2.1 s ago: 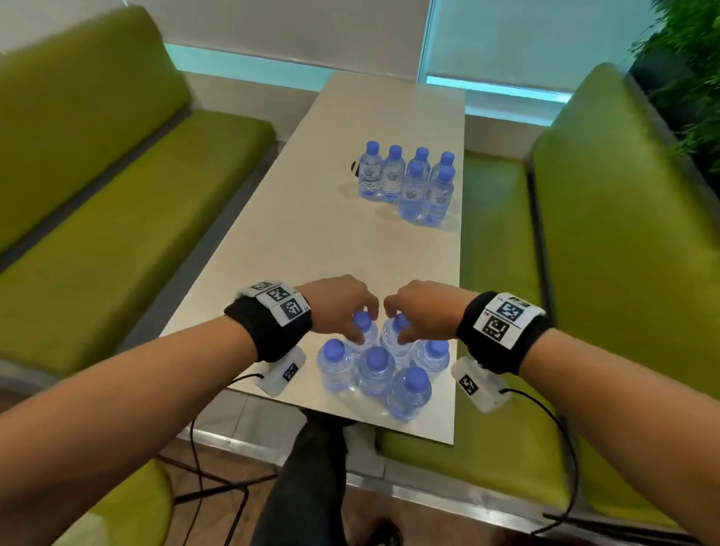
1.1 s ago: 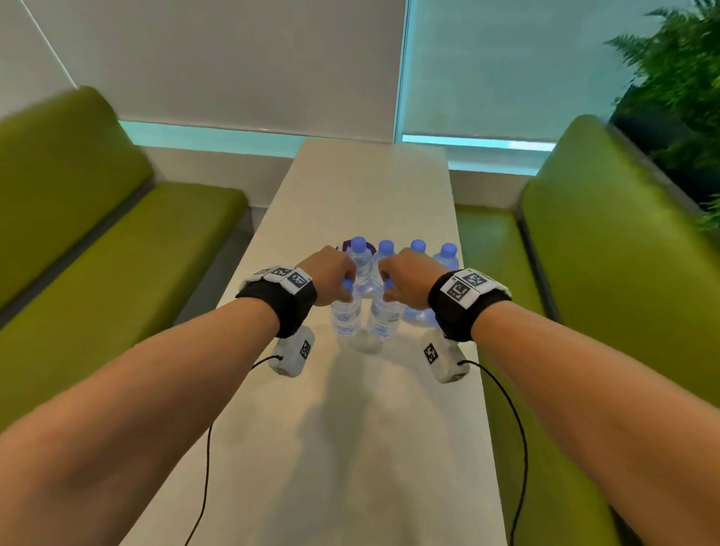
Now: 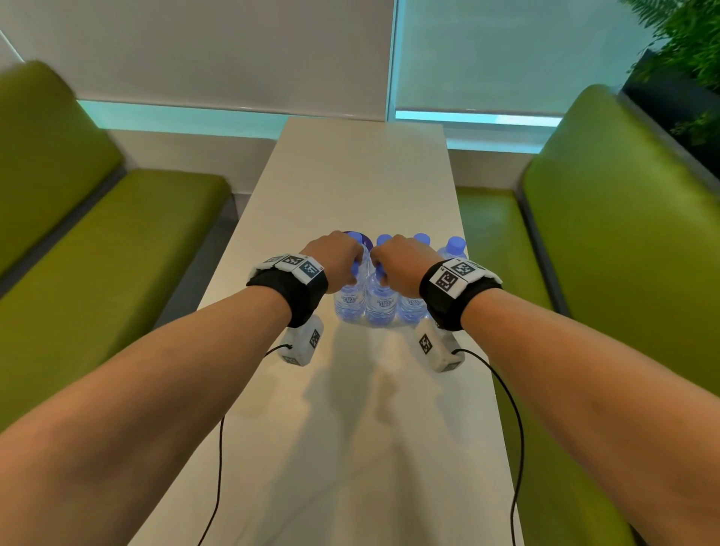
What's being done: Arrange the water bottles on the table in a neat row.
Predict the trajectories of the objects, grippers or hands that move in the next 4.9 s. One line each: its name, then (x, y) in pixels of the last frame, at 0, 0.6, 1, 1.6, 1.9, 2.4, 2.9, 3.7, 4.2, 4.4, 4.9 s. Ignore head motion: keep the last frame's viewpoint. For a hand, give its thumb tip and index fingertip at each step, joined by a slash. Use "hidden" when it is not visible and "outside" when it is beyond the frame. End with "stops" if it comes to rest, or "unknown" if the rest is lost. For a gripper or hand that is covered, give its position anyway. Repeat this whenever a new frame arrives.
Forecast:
clear water bottle with blue cap: (350, 296) (351, 296) (350, 296) (349, 296) (349, 297) (346, 281) stops
clear water bottle with blue cap: (381, 298) (382, 299) (381, 298) (381, 298) (380, 299) (380, 278) stops
clear water bottle with blue cap: outside outside outside outside outside outside outside outside (384, 436) (403, 357) (419, 331)
clear water bottle with blue cap: outside outside outside outside outside outside outside outside (448, 450) (462, 366) (455, 334)
left hand: (351, 277)/(356, 264) (352, 275)/(356, 262) (352, 278)/(355, 262) (352, 278)/(355, 261) (351, 278)/(356, 261) (352, 283)/(349, 252) (330, 383)/(321, 342) outside (395, 449)/(384, 420) (416, 352)/(405, 333) (433, 320)/(430, 303)
right hand: (385, 268)/(384, 267) (386, 268)/(385, 266) (386, 267)/(384, 266) (384, 266)/(385, 266) (384, 268)/(385, 267) (384, 272)/(384, 255) (404, 371)/(403, 347) outside (462, 459)/(470, 432) (471, 356)/(484, 345) (465, 310)/(458, 300)

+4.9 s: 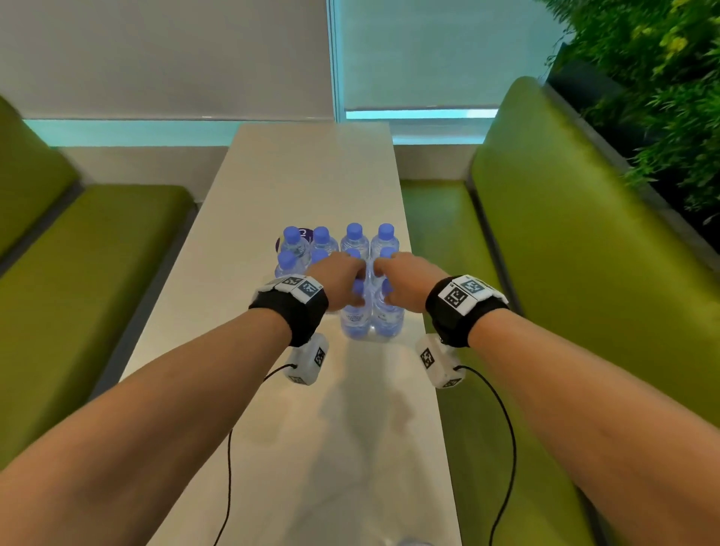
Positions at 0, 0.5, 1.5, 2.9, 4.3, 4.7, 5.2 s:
clear water bottle with blue cap: hidden hidden hidden hidden outside outside (276, 336)
clear water bottle with blue cap: outside outside outside outside outside (390, 504) (320, 331)
left hand: (362, 299)/(360, 284) (353, 289)/(358, 282) (358, 284)/(359, 276) (358, 289)/(351, 282) outside outside/(320, 529) (266, 322)/(277, 307)
right hand: (388, 287)/(383, 279) (386, 286)/(389, 282) (392, 286)/(389, 281) (388, 296)/(389, 277) outside (393, 520)/(379, 517) (316, 311)/(306, 313)

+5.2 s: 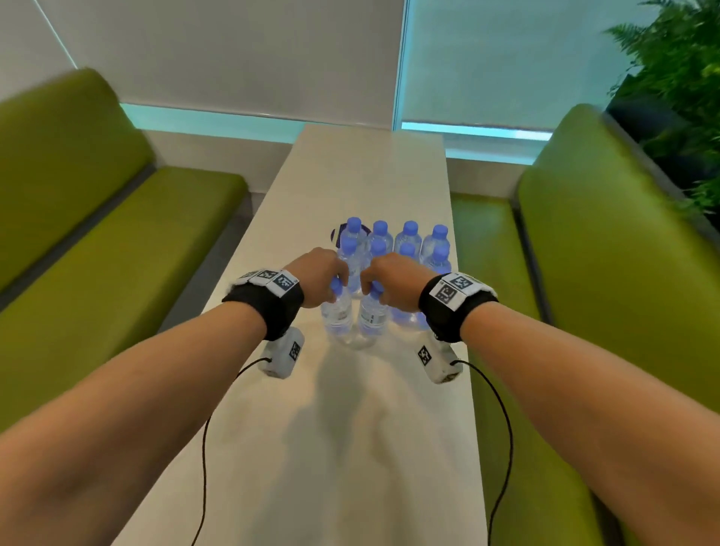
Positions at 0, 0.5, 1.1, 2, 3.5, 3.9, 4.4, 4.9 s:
clear water bottle with blue cap: (336, 308) (343, 294) stops
clear water bottle with blue cap: (374, 311) (373, 296) stops
left hand: (333, 294)/(342, 283) (349, 278)/(341, 263) (349, 276)/(343, 268) (344, 271)/(348, 271) (350, 270)/(353, 258) (365, 249)/(360, 238) (414, 230)/(415, 218) (413, 238)/(415, 230)
right hand: (378, 289)/(368, 290) (374, 271)/(366, 265) (374, 264)/(373, 264) (371, 265)/(375, 267) (370, 270)/(376, 268) (375, 249)/(385, 242) (439, 234)/(439, 223) (435, 238)/(437, 230)

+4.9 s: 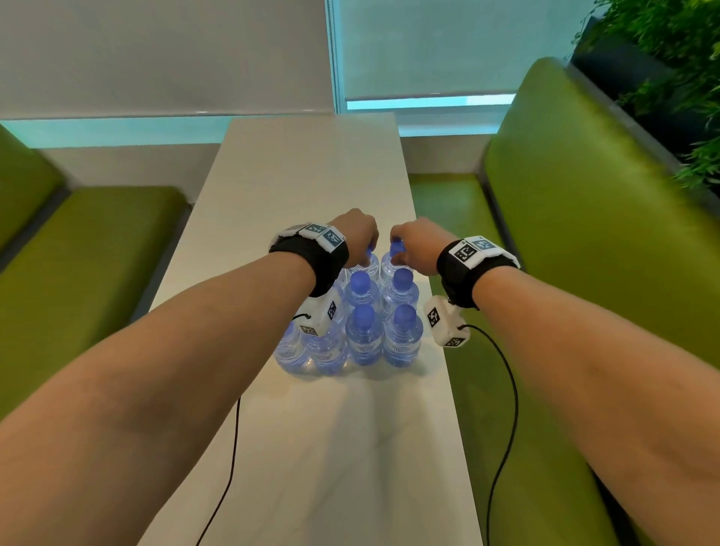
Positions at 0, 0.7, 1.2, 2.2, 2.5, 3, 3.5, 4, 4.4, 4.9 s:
clear water bottle with blue cap: (403, 335) (403, 335) (403, 335) (403, 335) (403, 335) (403, 335) (403, 335) (403, 335) (401, 352) (402, 350)
clear water bottle with blue cap: (361, 293) (361, 293) (361, 293) (361, 293) (361, 293) (365, 302) (364, 302) (366, 307) hidden hidden
left hand: (366, 262)/(368, 250) (366, 268)/(369, 254) (366, 266)/(369, 251) (371, 265)/(367, 242) (353, 249)/(350, 234) (359, 295)/(368, 281) (360, 294)/(368, 280) (373, 315)/(370, 290) (365, 326)/(371, 323) (365, 326)/(371, 324)
right hand: (393, 258)/(396, 245) (393, 263)/(396, 249) (388, 259)/(397, 245) (386, 259)/(403, 244) (407, 254)/(417, 245) (402, 291)/(402, 273) (401, 291)/(401, 278) (398, 299)/(407, 280) (406, 331)/(404, 322) (407, 332)/(403, 324)

